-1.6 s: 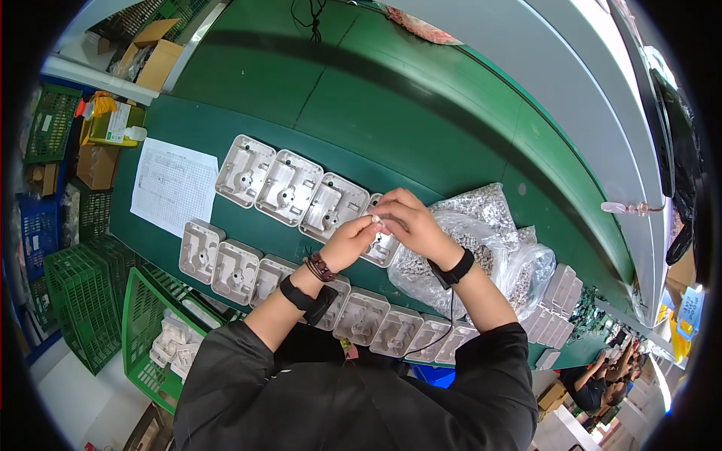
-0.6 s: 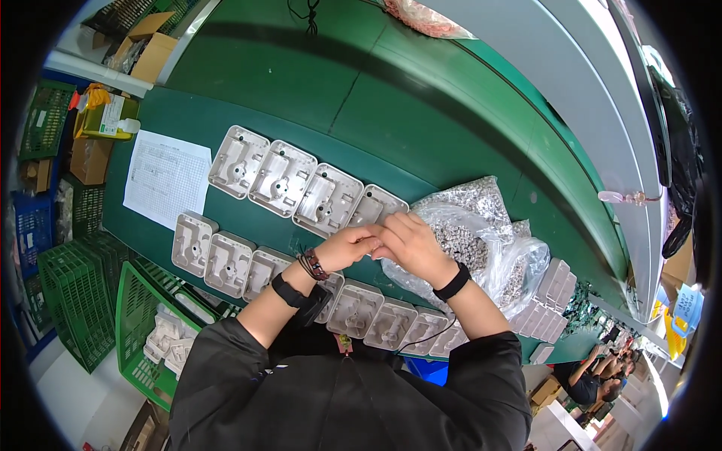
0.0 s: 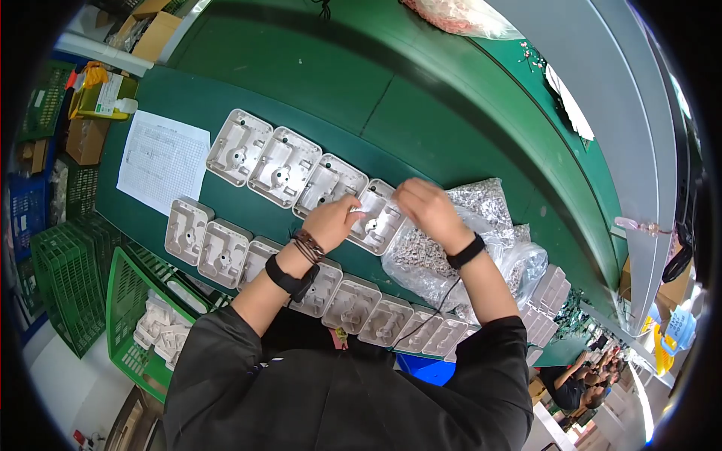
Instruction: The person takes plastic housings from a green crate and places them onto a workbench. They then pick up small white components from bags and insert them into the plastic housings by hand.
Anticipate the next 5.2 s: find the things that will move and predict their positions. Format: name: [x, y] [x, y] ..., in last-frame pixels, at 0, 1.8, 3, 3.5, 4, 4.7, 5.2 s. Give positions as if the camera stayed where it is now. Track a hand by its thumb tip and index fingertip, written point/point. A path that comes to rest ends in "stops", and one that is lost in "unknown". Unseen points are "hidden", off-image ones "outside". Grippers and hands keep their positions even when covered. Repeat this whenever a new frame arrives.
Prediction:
small white components: [355, 210] [346, 235] [291, 193] hidden hidden hidden [279, 212]
left hand: [362, 218]/[357, 211] [334, 221]/[337, 237] [286, 171]/[305, 174] [313, 199]/[306, 181] unknown
right hand: [397, 208]/[401, 204] [348, 233]/[352, 227] [339, 182]/[324, 171] [342, 172]/[334, 170] [337, 168]/[334, 165] [342, 173]/[338, 168] [286, 221]/[280, 207]

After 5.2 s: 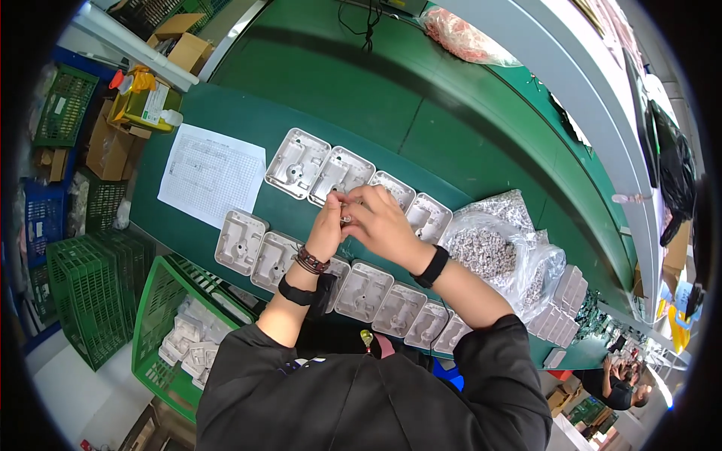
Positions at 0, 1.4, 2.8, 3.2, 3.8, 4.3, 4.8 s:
small white components: [344, 219] hidden [320, 173] hidden hidden hidden hidden
left hand: [331, 192]/[351, 198] [321, 178]/[313, 168] [310, 164]/[325, 184] [298, 155]/[290, 155] [283, 163]/[281, 152] [361, 260]/[373, 255] [448, 380]/[463, 357]
right hand: [352, 227]/[348, 214] [348, 155]/[351, 154] [323, 182]/[326, 175] [305, 140]/[307, 136] [318, 146]/[311, 144] [361, 237]/[337, 240] [444, 331]/[432, 327]

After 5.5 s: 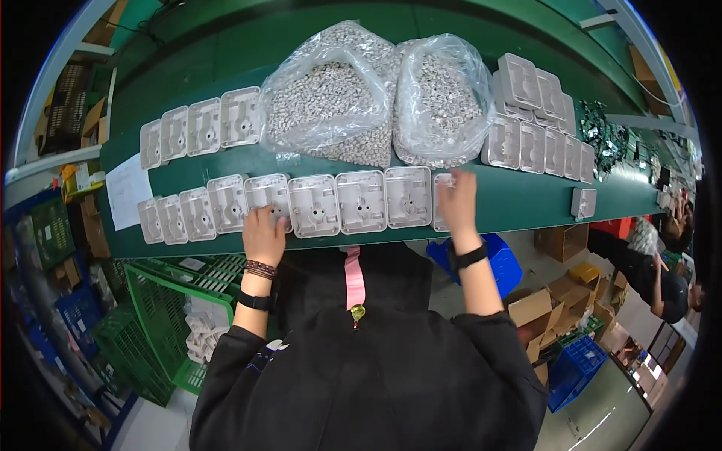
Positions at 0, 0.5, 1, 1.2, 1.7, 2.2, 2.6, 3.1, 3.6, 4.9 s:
white plastic housing: [151, 221] [151, 221] [151, 221] [151, 221] [151, 221] [151, 221] [151, 221] [151, 221] [151, 221] [164, 213]
white plastic housing: [197, 214] [197, 214] [197, 214] [197, 214] [197, 214] [197, 214] [197, 214] [197, 214] [197, 214] [217, 209]
white plastic housing: [228, 204] [228, 204] [228, 204] [228, 204] [228, 204] [228, 204] [228, 204] [228, 204] [228, 204] [253, 200]
white plastic housing: [267, 202] [267, 201] [288, 202] [321, 199] [399, 190] [392, 191] [408, 195] [424, 202] [471, 196] [498, 195]
white plastic housing: [314, 205] [316, 205] [345, 208] [388, 207] [470, 204] [429, 207] [445, 208] [485, 206] [511, 202] [529, 203]
white plastic housing: [361, 202] [362, 201] [390, 204] [427, 204] [494, 201] [493, 205] [493, 205] [503, 207] [532, 204] [552, 205]
white plastic housing: [408, 196] [404, 193] [424, 197] [455, 197] [516, 197] [527, 201] [527, 201] [533, 204] [563, 202] [570, 205]
white plastic housing: [451, 201] [449, 200] [466, 200] [494, 200] [545, 199] [554, 203] [554, 203] [560, 203] [576, 204] [584, 204]
white plastic housing with wire: [583, 203] [583, 203] [583, 203] [583, 203] [583, 203] [571, 204] [597, 203] [611, 198] stops
left hand: [284, 221]/[274, 208] [303, 208]/[290, 187] [320, 206]/[311, 193] [358, 206]/[350, 193] [438, 205]/[427, 189] [428, 205]/[415, 190] [444, 207]/[430, 195] [454, 208]/[442, 195] [495, 206]/[481, 189] [150, 205]/[149, 212]
right hand: [439, 184]/[453, 172] [412, 202]/[435, 190] [438, 208]/[460, 193] [474, 209]/[494, 192] [539, 203]/[547, 195] [568, 214]/[572, 214] [595, 210]/[598, 213] [547, 207]/[558, 199] [563, 205]/[574, 201] [258, 205]/[272, 187]

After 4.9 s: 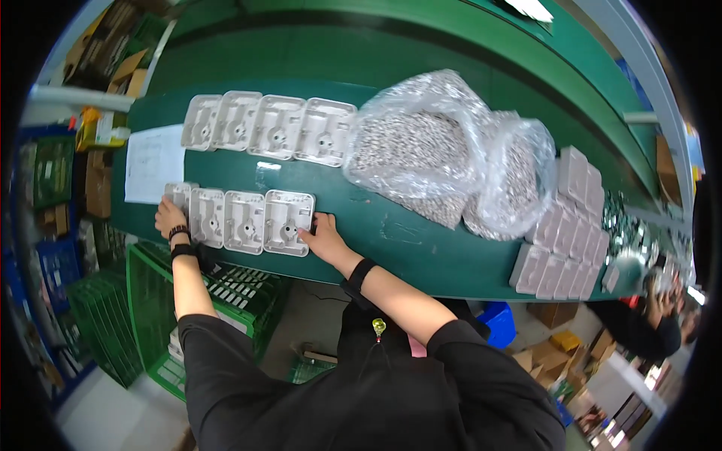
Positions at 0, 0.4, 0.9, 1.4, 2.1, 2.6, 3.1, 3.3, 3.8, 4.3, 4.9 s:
white plastic housing: [201, 122] [201, 122] [201, 122] [201, 122] [201, 122] [201, 122] [201, 122] [201, 122] [195, 126] [197, 134] [327, 239]
white plastic housing: [237, 121] [237, 121] [237, 121] [237, 121] [237, 121] [237, 121] [237, 121] [237, 121] [233, 127] [226, 158] [378, 251]
white plastic housing: [278, 126] [278, 126] [278, 126] [278, 126] [278, 126] [278, 126] [278, 126] [278, 126] [274, 135] [257, 187] [417, 263]
white plastic housing: [326, 132] [326, 132] [326, 132] [326, 132] [326, 132] [326, 132] [326, 132] [326, 132] [319, 134] [296, 210] [459, 271]
white plastic housing: [177, 209] [258, 216] [356, 240] [347, 237] [538, 234] [560, 226] [555, 220] stops
white plastic housing: [206, 218] [314, 232] [413, 259] [404, 256] [574, 249] [585, 238] [582, 231] stops
white plastic housing: [244, 222] [357, 240] [448, 261] [437, 256] [577, 248] [586, 242] [592, 238] stops
white plastic housing: [288, 223] [412, 246] [489, 264] [480, 257] [598, 248] [598, 243] [593, 238] [603, 242] stops
left hand: [165, 197]/[161, 203] [251, 211]/[232, 207] [359, 244]/[336, 227] [375, 238]/[367, 229] [540, 238]/[537, 234] [561, 230]/[558, 220] [531, 211]/[528, 207] [363, 168]/[358, 165] [212, 127]/[205, 126] [207, 147]/[208, 143] [355, 246]/[348, 241]
right hand: [298, 232]/[313, 215] [419, 247]/[417, 241] [477, 255]/[491, 251] [455, 255]/[459, 254] [580, 248]/[583, 248] [584, 242]/[587, 243] [590, 242]/[599, 236] [575, 238]/[581, 230] [285, 145]/[303, 132] [254, 219]/[274, 211] [430, 271]/[440, 266]

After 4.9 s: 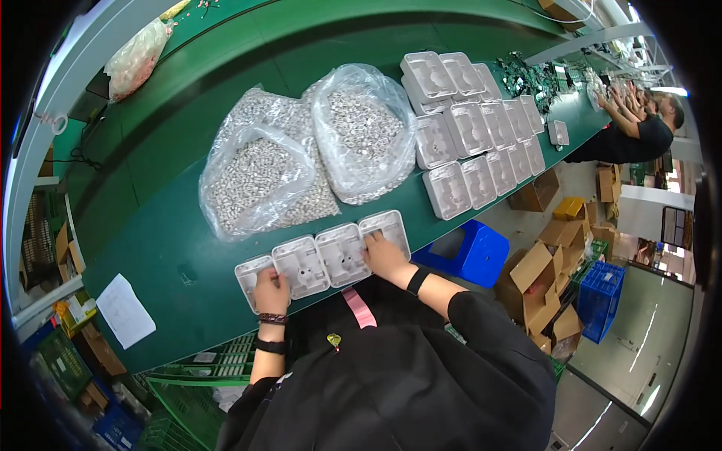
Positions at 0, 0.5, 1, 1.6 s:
white plastic housing: [257, 282] [265, 291] [269, 300] [364, 277]
white plastic housing: [300, 267] [303, 270] [308, 276] [418, 240]
white plastic housing: [343, 255] [338, 250] [343, 256] [449, 215]
white plastic housing: [385, 238] [381, 225] [389, 226] [491, 183]
left hand: [282, 274]/[275, 273] [280, 273]/[274, 281] [280, 281]/[275, 293] [376, 254]/[373, 268]
right hand: [358, 254]/[367, 244] [360, 240]/[361, 240] [367, 245]/[367, 244] [470, 200]/[473, 198]

